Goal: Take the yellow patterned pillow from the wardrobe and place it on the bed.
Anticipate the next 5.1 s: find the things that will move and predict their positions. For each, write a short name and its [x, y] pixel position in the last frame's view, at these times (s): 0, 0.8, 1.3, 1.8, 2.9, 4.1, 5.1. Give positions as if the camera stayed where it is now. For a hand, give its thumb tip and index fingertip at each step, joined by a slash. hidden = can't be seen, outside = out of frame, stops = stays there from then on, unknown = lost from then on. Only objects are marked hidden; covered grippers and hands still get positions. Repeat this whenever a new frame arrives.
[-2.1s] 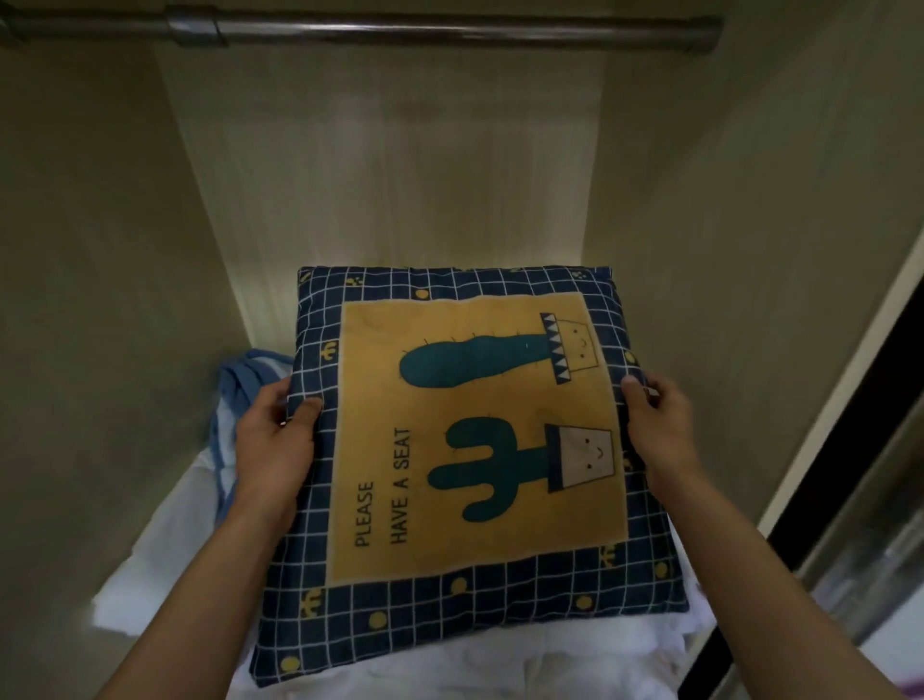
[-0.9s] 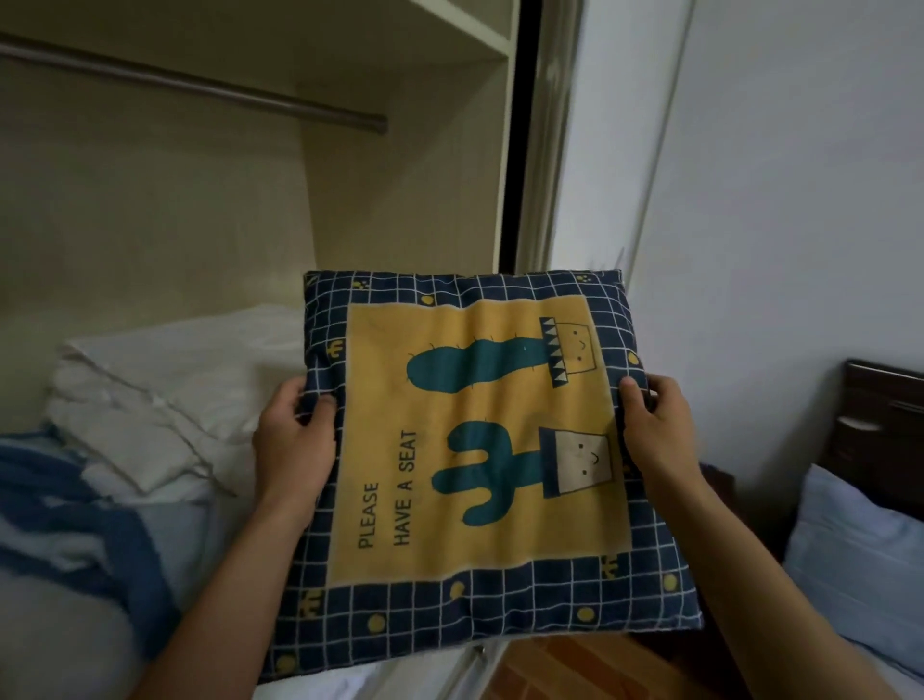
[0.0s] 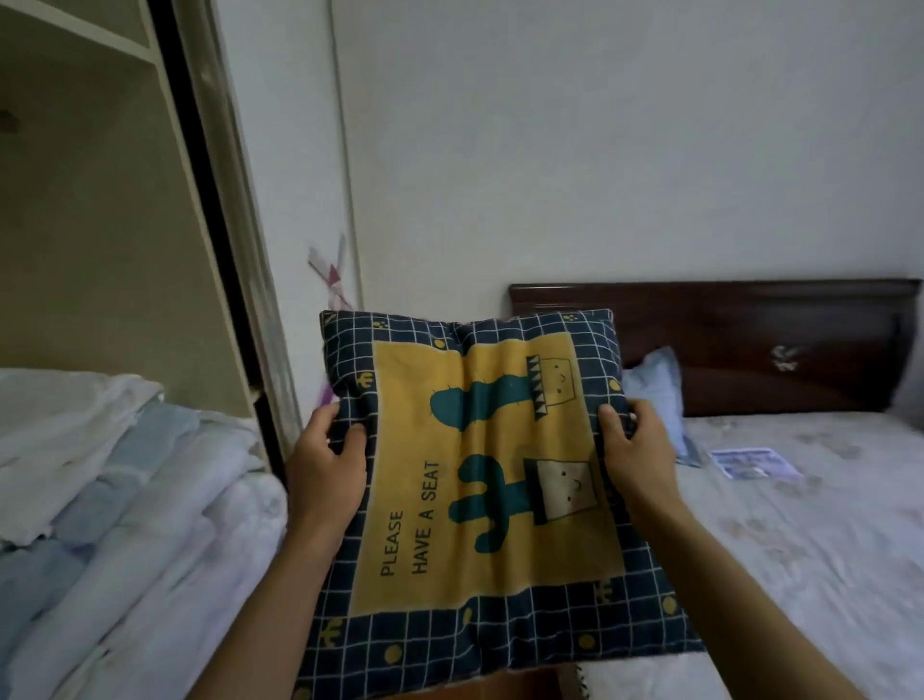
yellow cactus pillow with navy checked border: [484, 473] outside hidden hidden hidden hidden hidden
left hand: [354, 420]/[361, 403] outside unknown

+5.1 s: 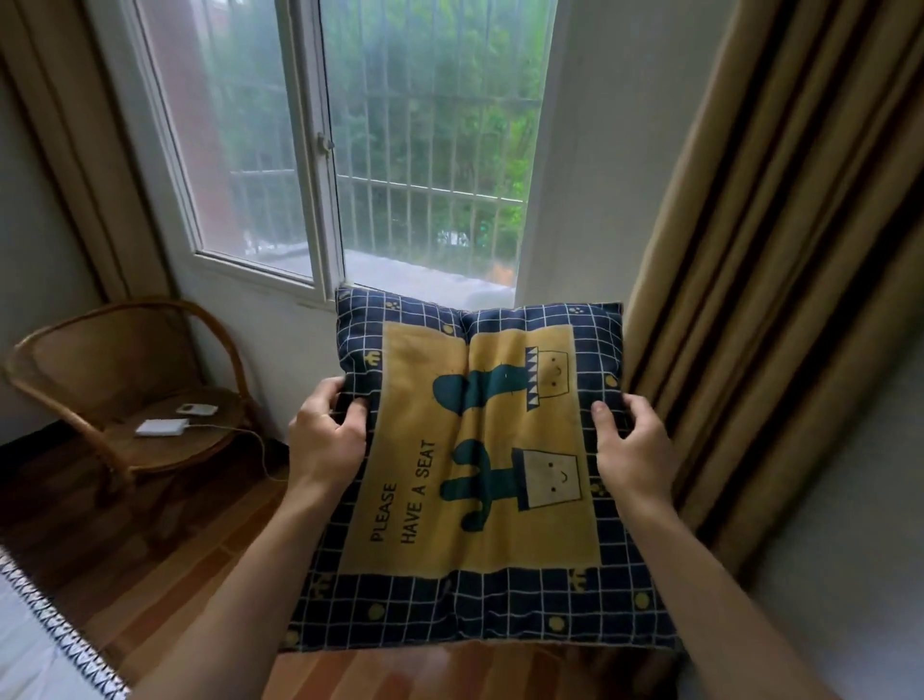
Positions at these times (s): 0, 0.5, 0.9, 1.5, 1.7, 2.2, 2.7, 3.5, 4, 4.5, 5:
yellow cactus pillow with navy checked border: [476, 447] [419, 338] [300, 309] [153, 284] [95, 271] outside outside outside outside outside outside
left hand: [361, 395]/[364, 377] [325, 318]/[316, 306] [204, 300]/[188, 291] [46, 281]/[36, 276] outside outside outside outside outside outside outside
right hand: [598, 400]/[617, 394] [487, 291]/[490, 293] [356, 264]/[356, 265] [201, 244]/[202, 246] [145, 230]/[145, 231] outside outside outside outside outside outside

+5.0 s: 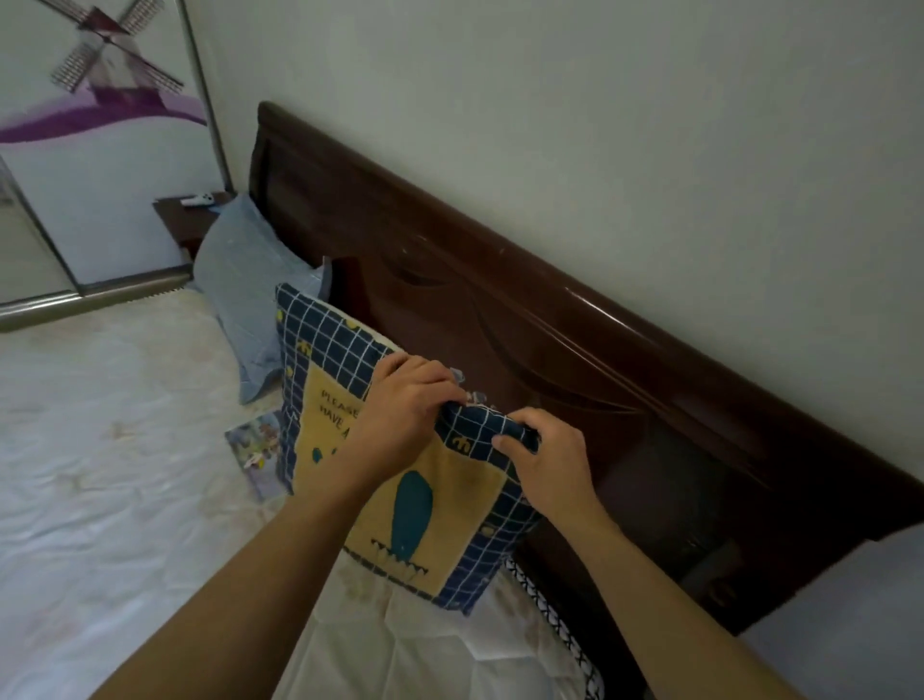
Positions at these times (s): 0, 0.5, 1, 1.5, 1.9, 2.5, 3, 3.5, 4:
yellow cactus pillow with navy checked border: [390, 469] [448, 493] [461, 490] [458, 497] [449, 512] [407, 523] [394, 544] stops
left hand: [437, 396]/[462, 401] [471, 448]/[488, 446] [450, 469]/[437, 451] [421, 525]/[403, 511] [397, 559]/[371, 547] [336, 559]/[329, 542] [311, 575]/[307, 561] [327, 550]/[305, 545] [328, 551]/[303, 544]
right hand: [495, 435]/[500, 433] [506, 481]/[507, 484] [484, 451]/[483, 418] [479, 445]/[478, 417] [473, 452]/[468, 437] [450, 458]/[447, 442] [443, 487]/[443, 460] [427, 484]/[440, 463] [425, 489]/[439, 464]

